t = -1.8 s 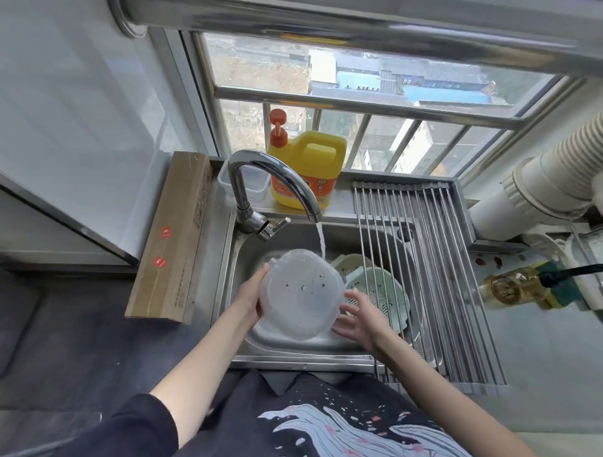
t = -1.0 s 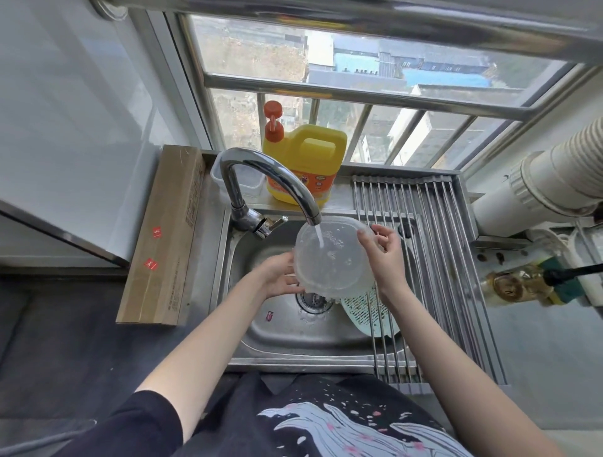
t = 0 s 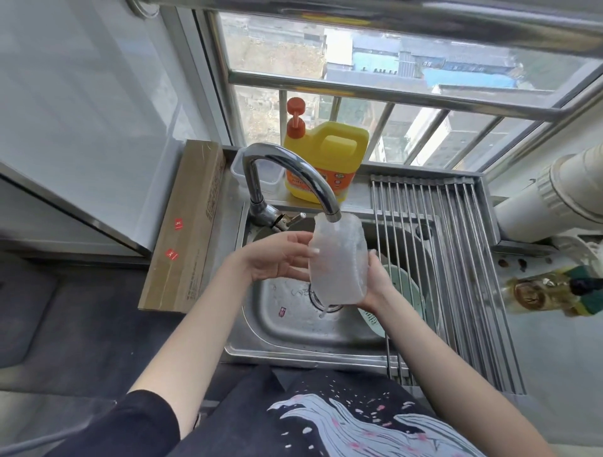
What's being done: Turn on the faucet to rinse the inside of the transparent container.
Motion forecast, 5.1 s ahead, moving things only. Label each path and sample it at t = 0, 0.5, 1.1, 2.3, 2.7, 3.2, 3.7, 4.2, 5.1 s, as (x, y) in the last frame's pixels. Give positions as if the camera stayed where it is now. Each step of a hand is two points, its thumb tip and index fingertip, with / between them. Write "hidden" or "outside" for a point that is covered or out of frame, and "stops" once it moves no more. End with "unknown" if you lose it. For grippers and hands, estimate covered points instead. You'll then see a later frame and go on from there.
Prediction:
transparent round plastic container: (338, 259) (330, 245) (321, 261) (323, 286) (324, 286) (337, 306) (352, 300) (321, 303) (327, 315)
left hand: (317, 257)/(332, 247) (288, 237)/(311, 254) (301, 231)/(293, 233) (291, 286)/(288, 285) (291, 285)/(297, 263) (309, 294)/(323, 255) (309, 284)/(299, 258) (295, 326)/(283, 256) (317, 290)/(315, 292)
right hand: (366, 249)/(336, 252) (342, 215)/(348, 197) (348, 246)/(344, 255) (349, 295)/(368, 247) (351, 331)/(348, 278) (367, 290)/(372, 278) (373, 280)/(386, 265) (330, 335)/(354, 281) (357, 289)/(352, 289)

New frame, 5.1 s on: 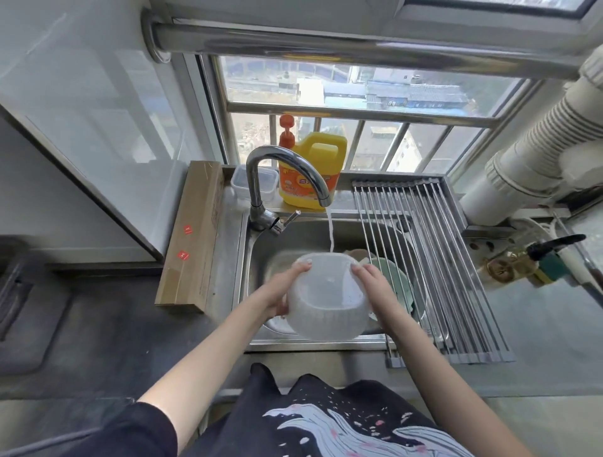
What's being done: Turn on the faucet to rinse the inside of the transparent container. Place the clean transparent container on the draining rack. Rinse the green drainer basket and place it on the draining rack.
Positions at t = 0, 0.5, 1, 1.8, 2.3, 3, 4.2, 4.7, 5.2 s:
transparent round plastic container: (328, 295) (378, 281) (399, 205) (402, 193) stops
green drainer basket: (393, 285) (393, 285) (393, 285) (393, 285) (393, 285) (332, 272) (328, 238) (341, 242) (338, 237)
left hand: (318, 265)/(315, 277) (360, 268)/(351, 272) (395, 203)/(365, 193) (380, 199)/(366, 190) (322, 283)/(326, 285) (282, 278)/(287, 283) (300, 238)/(299, 243) (303, 245)/(306, 251) (318, 251)/(315, 247)
right hand: (351, 267)/(348, 270) (400, 253)/(396, 261) (417, 195)/(429, 196) (425, 193)/(429, 186) (343, 305)/(341, 299) (315, 283)/(310, 275) (358, 237)/(359, 241) (368, 240)/(368, 237) (364, 236)/(366, 223)

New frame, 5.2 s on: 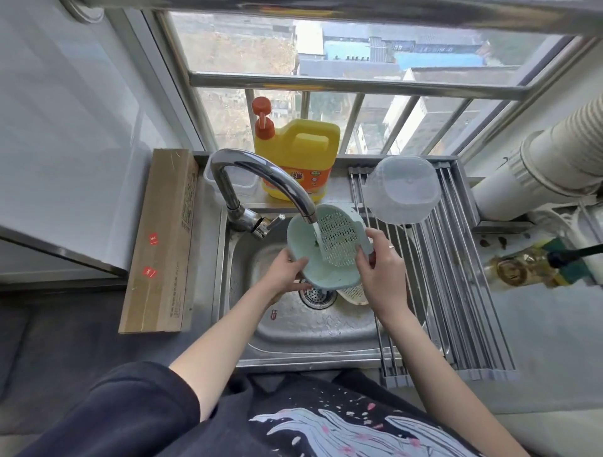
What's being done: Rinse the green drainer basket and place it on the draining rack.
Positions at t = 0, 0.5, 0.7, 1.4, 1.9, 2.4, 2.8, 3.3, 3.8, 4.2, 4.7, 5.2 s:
green drainer basket: (329, 247) (342, 241) (344, 244) (335, 239) (320, 256) (308, 264) (310, 265) (313, 286) (325, 283) (338, 284) (338, 275) (342, 264)
left hand: (307, 260)/(303, 253) (309, 255)/(308, 241) (309, 258)/(311, 245) (302, 242)/(300, 240) (293, 243)/(297, 231) (296, 250)/(295, 241) (299, 255)/(294, 242) (284, 267)/(280, 258) (280, 274)/(282, 275) (291, 286)/(294, 289) (299, 287)/(300, 282) (311, 272)/(310, 266)
right hand: (359, 249)/(362, 233) (372, 254)/(379, 241) (374, 258)/(382, 248) (356, 262)/(358, 263) (332, 285)/(329, 290) (321, 292)/(311, 301) (326, 289)/(322, 287) (346, 305)/(339, 295) (358, 282)/(353, 264) (370, 277)/(363, 257) (361, 278)/(366, 239) (365, 275)/(370, 230)

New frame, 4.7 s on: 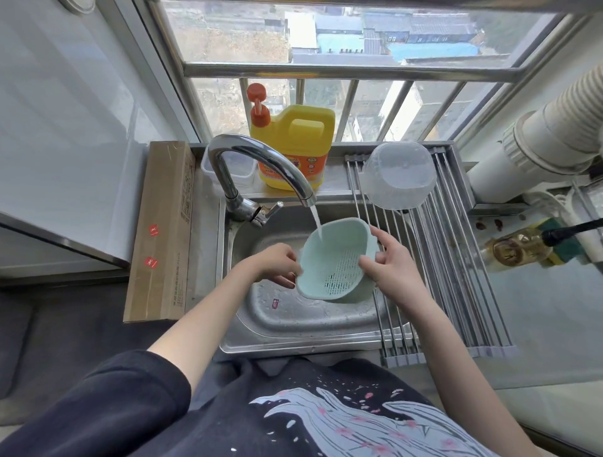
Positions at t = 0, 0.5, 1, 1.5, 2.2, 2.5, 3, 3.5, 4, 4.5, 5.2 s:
green drainer basket: (337, 259) (341, 248) (340, 238) (328, 243) (311, 240) (321, 237) (312, 232) (308, 254) (312, 267) (331, 257) (346, 235)
left hand: (299, 272)/(300, 268) (310, 258)/(310, 251) (305, 233)/(299, 230) (292, 227)/(294, 228) (275, 231)/(275, 229) (286, 231)/(286, 229) (283, 230)/(284, 223) (282, 236)/(278, 241) (275, 226)/(274, 251) (287, 238)/(293, 257) (303, 222)/(307, 235)
right hand: (359, 260)/(364, 222) (363, 256)/(368, 212) (373, 258)/(389, 222) (361, 258)/(371, 230) (311, 279)/(288, 259) (342, 271)/(327, 258) (350, 270)/(341, 229) (336, 266)/(339, 256) (349, 271)/(346, 259) (367, 246)/(368, 228) (384, 231)/(387, 209)

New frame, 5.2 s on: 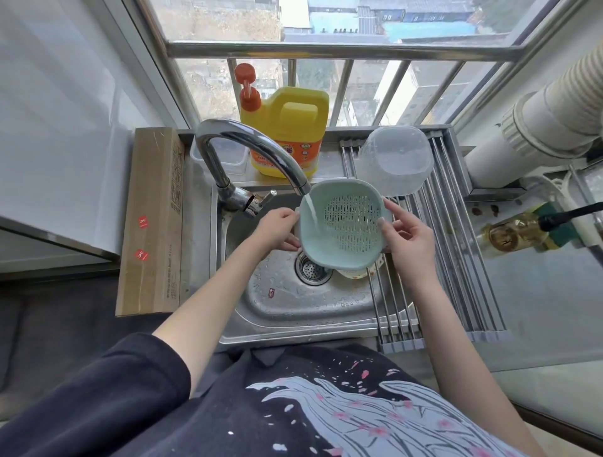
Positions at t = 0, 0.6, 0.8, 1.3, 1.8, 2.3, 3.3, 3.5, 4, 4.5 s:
green drainer basket: (341, 223) (341, 205) (342, 199) (331, 219) (313, 239) (291, 254) (286, 248) (294, 245) (303, 233) (309, 228)
left hand: (298, 210)/(301, 224) (294, 191)/(299, 198) (295, 185)/(300, 193) (286, 191)/(293, 193) (286, 209)/(270, 216) (265, 247)/(260, 247) (254, 272)/(246, 271) (268, 278)/(256, 273) (253, 240)/(257, 240) (302, 206)/(292, 211)
right hand: (380, 219)/(383, 196) (380, 233)/(383, 218) (382, 227)/(385, 212) (371, 226)/(373, 218) (361, 241)/(351, 234) (343, 254)/(332, 244) (320, 250)/(313, 252) (324, 238)/(321, 240) (328, 218)/(330, 215) (319, 252)/(317, 239)

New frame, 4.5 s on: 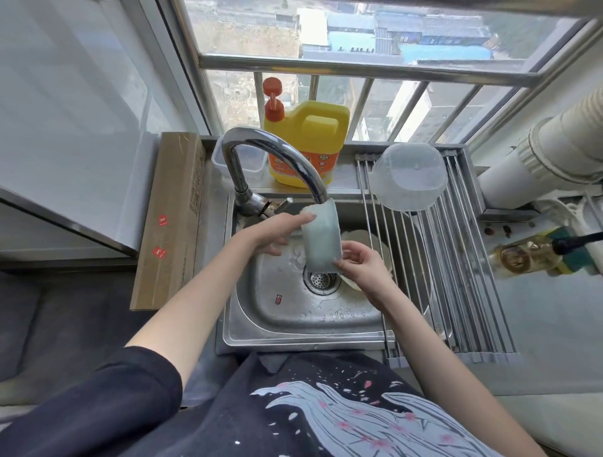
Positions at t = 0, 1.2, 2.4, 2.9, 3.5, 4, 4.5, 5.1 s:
green drainer basket: (322, 236) (319, 254) (325, 238) (320, 236) (315, 232) (313, 238) (330, 235) (309, 235)
left hand: (317, 214)/(306, 219) (301, 248)/(281, 214) (326, 188)/(332, 205) (310, 195)/(329, 209) (313, 205)/(326, 208) (315, 215)/(317, 212) (325, 198)/(333, 202) (312, 262)/(322, 262)
right hand: (331, 261)/(329, 247) (347, 208)/(328, 228) (328, 230)/(319, 232) (340, 229)/(324, 241) (320, 244)/(312, 251) (341, 267)/(327, 269) (343, 251)/(319, 267) (365, 235)/(352, 258)

